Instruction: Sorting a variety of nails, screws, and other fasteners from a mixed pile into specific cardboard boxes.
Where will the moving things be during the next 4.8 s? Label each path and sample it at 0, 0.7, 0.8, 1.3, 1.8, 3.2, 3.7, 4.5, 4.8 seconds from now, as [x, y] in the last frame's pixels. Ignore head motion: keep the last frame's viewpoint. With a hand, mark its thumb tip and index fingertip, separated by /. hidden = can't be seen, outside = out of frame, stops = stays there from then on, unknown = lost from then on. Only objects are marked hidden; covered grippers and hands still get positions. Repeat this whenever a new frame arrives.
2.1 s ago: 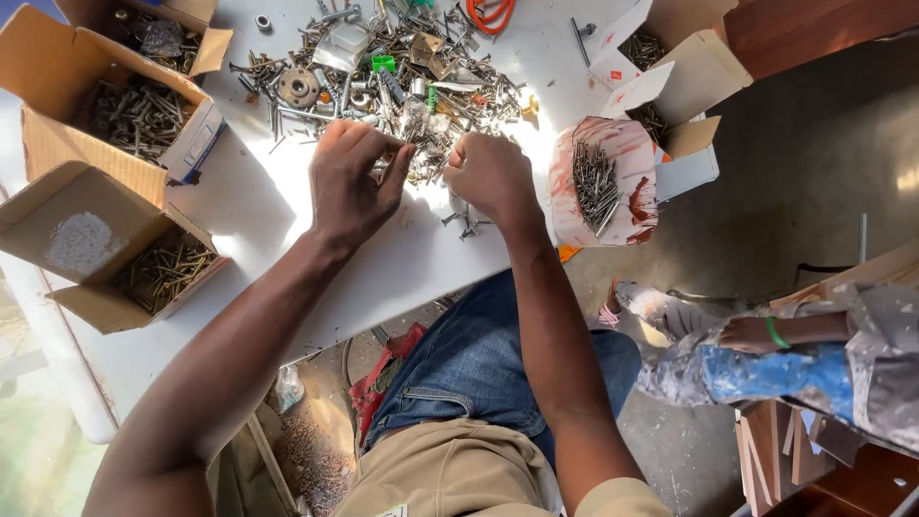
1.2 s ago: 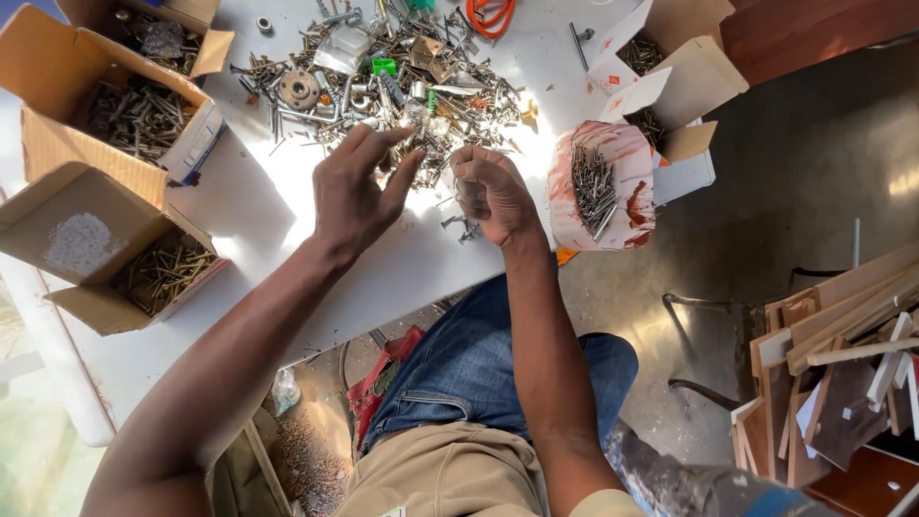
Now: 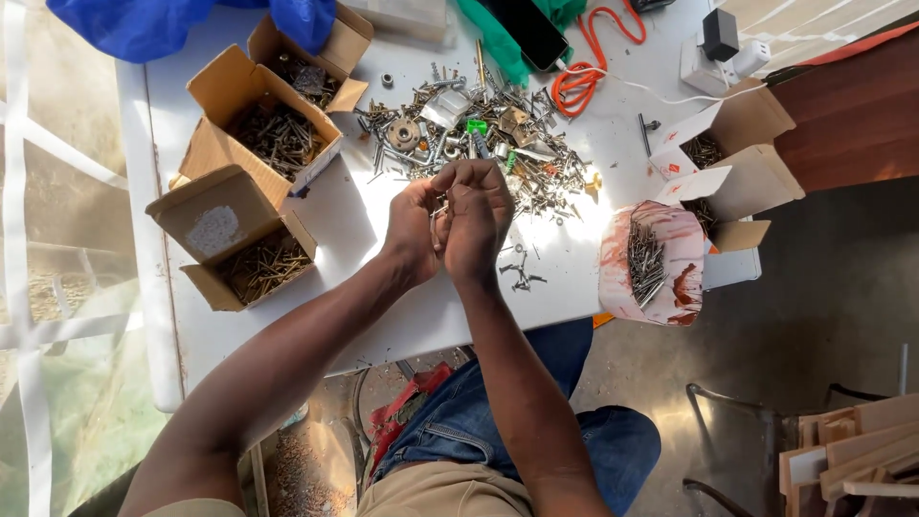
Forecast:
small blue and white carton: hidden outside outside outside [520, 227] [514, 250] [491, 216] [503, 256] [503, 259]
left hand: [431, 189]/[442, 201] [422, 176]/[430, 172] [419, 192]/[425, 185] [427, 171]/[439, 174] [517, 267]/[500, 196] [506, 278]/[500, 221] [494, 248]/[478, 193] [508, 281]/[484, 237] [515, 278]/[480, 241]
right hand: [459, 188]/[462, 190] [450, 14]/outside outside outside [515, 240]/[536, 240] [550, 221]/[538, 204] [597, 230]/[574, 249] [576, 208]/[495, 219] [575, 233]/[488, 233]

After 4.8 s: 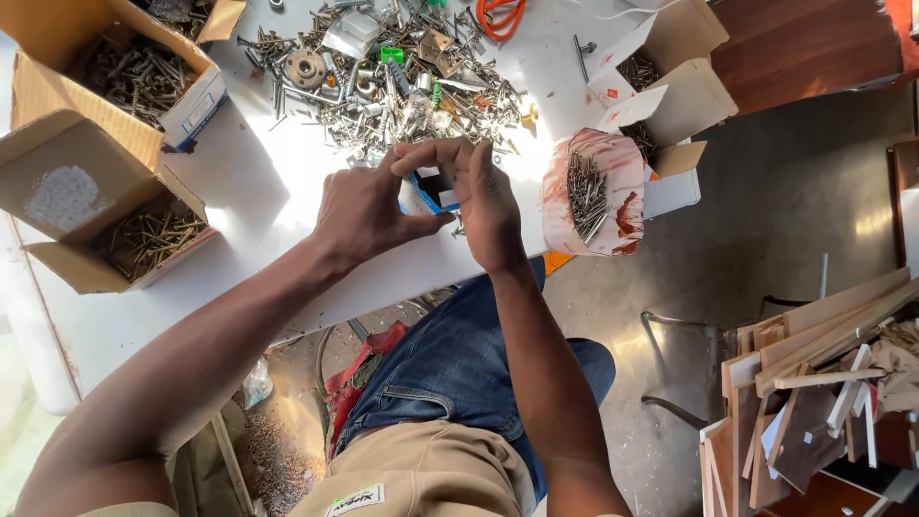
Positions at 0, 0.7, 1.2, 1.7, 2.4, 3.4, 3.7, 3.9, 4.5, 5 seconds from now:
small blue and white carton: [428, 190] [423, 170] [465, 130] [554, 44] [567, 73] stops
left hand: [449, 213]/[407, 176] [430, 195]/[408, 142] [396, 131]/[400, 131] [294, 90]/[356, 85] [435, 195]/[470, 201] [381, 162]/[364, 153] [390, 146]/[369, 148] [389, 141]/[378, 142] [436, 216]/[444, 210] [434, 196]/[438, 191]
right hand: [498, 147]/[406, 160] [420, 196]/[477, 140] [479, 131]/[491, 108] [551, 50]/[579, 29] [407, 191]/[390, 204] [618, 194]/[604, 196] [483, 229]/[492, 213] [469, 215]/[476, 214] [526, 216]/[516, 217] [461, 256]/[477, 245]

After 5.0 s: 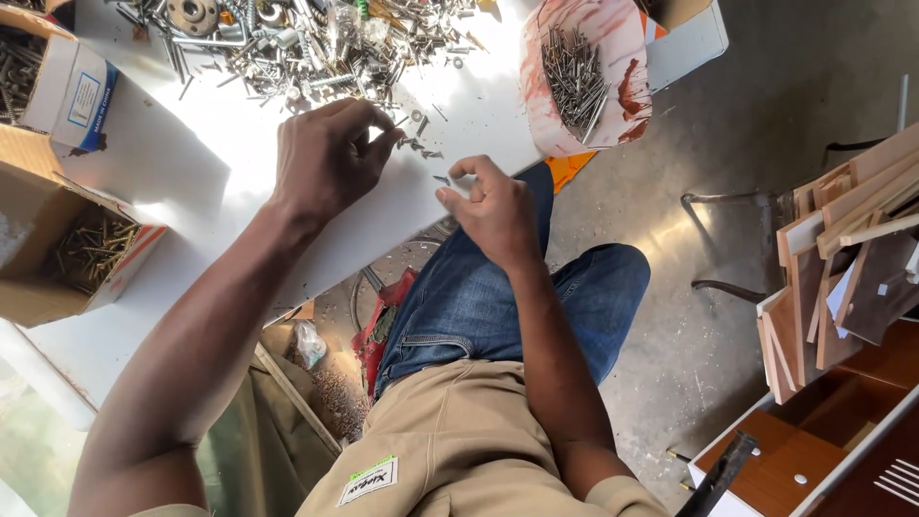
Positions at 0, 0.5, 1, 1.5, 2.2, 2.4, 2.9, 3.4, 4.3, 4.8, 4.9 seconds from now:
bunch of short dark screws: [418, 145] [418, 145] hidden hidden hidden hidden [338, 144] [325, 134] [326, 138] [315, 127] [316, 129]
left hand: [388, 137]/[389, 130] [386, 140]/[386, 135] [384, 132]/[381, 127] [322, 74]/[362, 136] [323, 79]/[372, 131] [319, 77]/[356, 132] [304, 80]/[365, 108] [296, 75]/[351, 113] [288, 83]/[352, 106] [275, 76]/[343, 99] [278, 76]/[344, 101]
right hand: [440, 196]/[455, 179] [426, 172]/[439, 148] [416, 148]/[418, 150] [398, 118]/[401, 104] [369, 138]/[380, 125] [399, 144]/[421, 140] [365, 121]/[368, 116] [389, 141]/[402, 144] [325, 127]/[338, 111] [405, 168]/[416, 169] [403, 162]/[408, 164]

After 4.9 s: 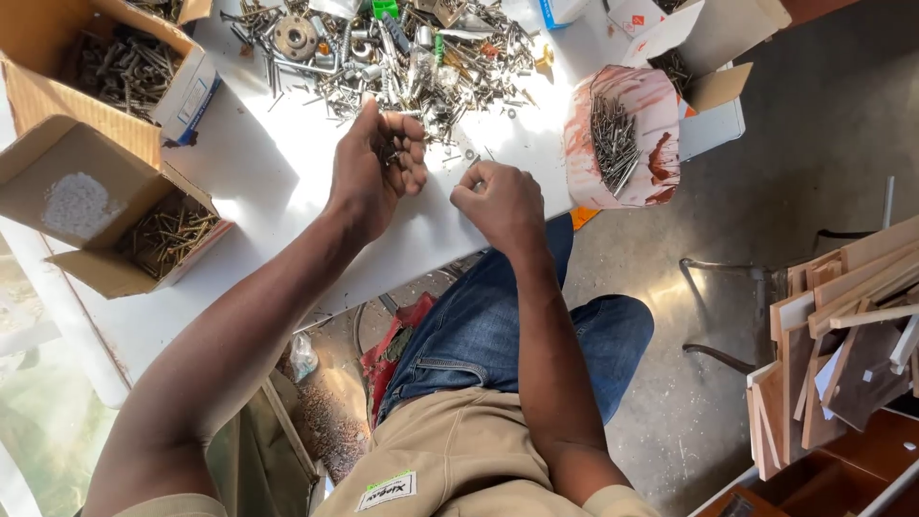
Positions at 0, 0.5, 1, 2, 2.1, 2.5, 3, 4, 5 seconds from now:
bunch of short dark screws: [389, 152] hidden hidden [381, 151] [382, 151] [388, 154] [383, 156] hidden [362, 140]
left hand: [367, 103]/[420, 132] [395, 110]/[421, 162] [354, 84]/[385, 127] [359, 98]/[423, 114] [360, 96]/[424, 113] [364, 105]/[428, 113] [374, 104]/[426, 124] [349, 94]/[358, 98] [329, 76]/[387, 100]
right hand: [458, 192]/[461, 194] [505, 136]/[502, 124] [497, 140]/[502, 128] [474, 148]/[478, 140] [489, 158]/[492, 147] [406, 160]/[408, 149] [503, 135]/[499, 132] [464, 182]/[477, 171] [478, 168]/[487, 149]

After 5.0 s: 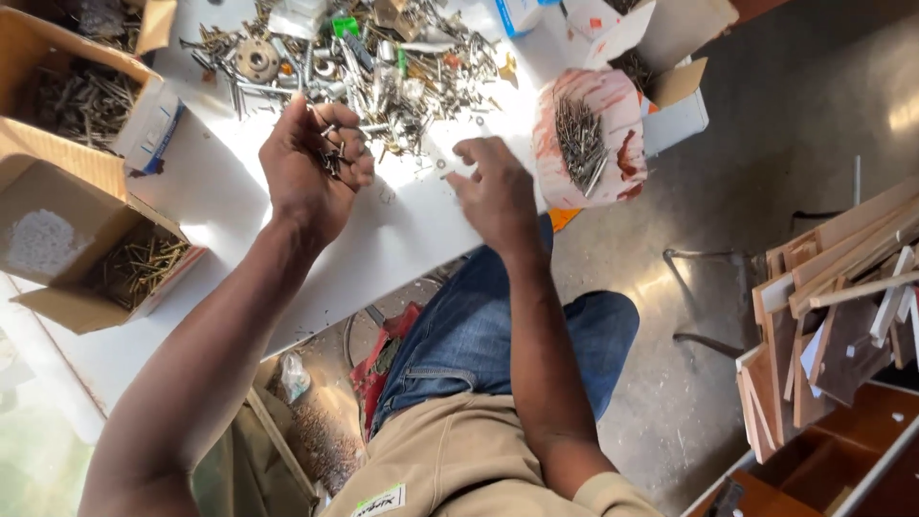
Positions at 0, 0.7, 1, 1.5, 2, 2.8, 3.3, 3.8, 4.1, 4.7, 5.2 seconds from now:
bunch of short dark screws: [330, 158] [327, 152] [325, 150] [296, 137] [289, 151] [293, 151] [296, 151] [311, 146] [296, 142] [302, 144] [315, 142]
left hand: [293, 99]/[353, 118] [285, 96]/[351, 106] [285, 94]/[351, 108] [249, 80]/[308, 106] [243, 74]/[297, 115] [262, 78]/[313, 120] [267, 80]/[314, 120] [275, 100]/[337, 102] [254, 88]/[320, 102] [262, 88]/[329, 96] [269, 90]/[347, 84]
right hand: [450, 177]/[456, 159] [448, 150]/[450, 146] [456, 161]/[458, 155] [436, 147]/[436, 142] [447, 125]/[441, 123] [400, 142]/[413, 153] [425, 140]/[436, 152] [367, 106]/[373, 110] [376, 144]/[392, 150] [407, 112]/[405, 114] [402, 117]/[407, 115]

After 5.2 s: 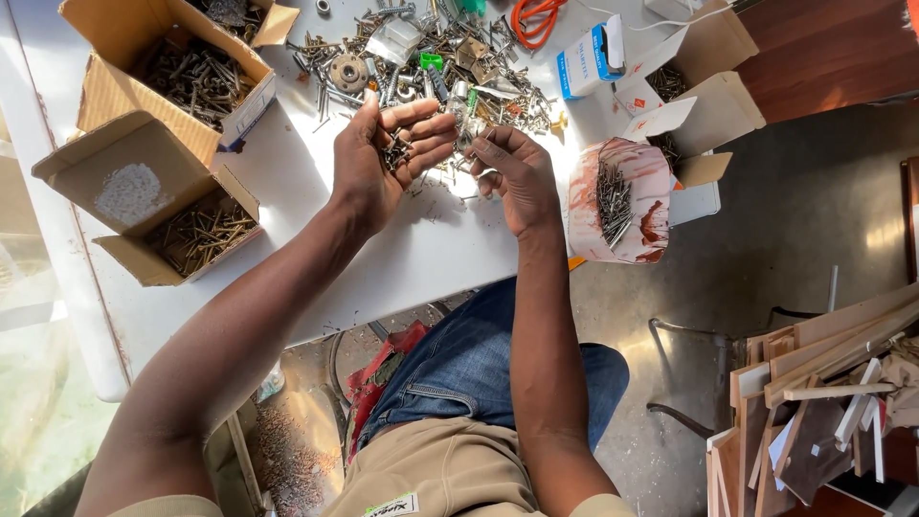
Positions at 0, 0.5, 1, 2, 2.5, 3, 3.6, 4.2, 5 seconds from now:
bunch of short dark screws: [395, 151] [401, 157] [390, 140] [386, 143] [388, 155] [358, 133] [401, 140] [439, 145] hidden
left hand: [371, 98]/[435, 107] [380, 110]/[438, 124] [352, 84]/[429, 82] [345, 78]/[424, 95] [357, 94]/[409, 132] [328, 81]/[382, 123] [447, 164]/[470, 133] [321, 81]/[372, 85] [343, 89]/[364, 127]
right hand: [475, 145]/[479, 144] [459, 131]/[463, 131] [439, 174]/[451, 171] [495, 151]/[498, 134] [231, 193]/[210, 184] [447, 115]/[435, 113] [435, 128]/[390, 119] [513, 127]/[440, 83] outside

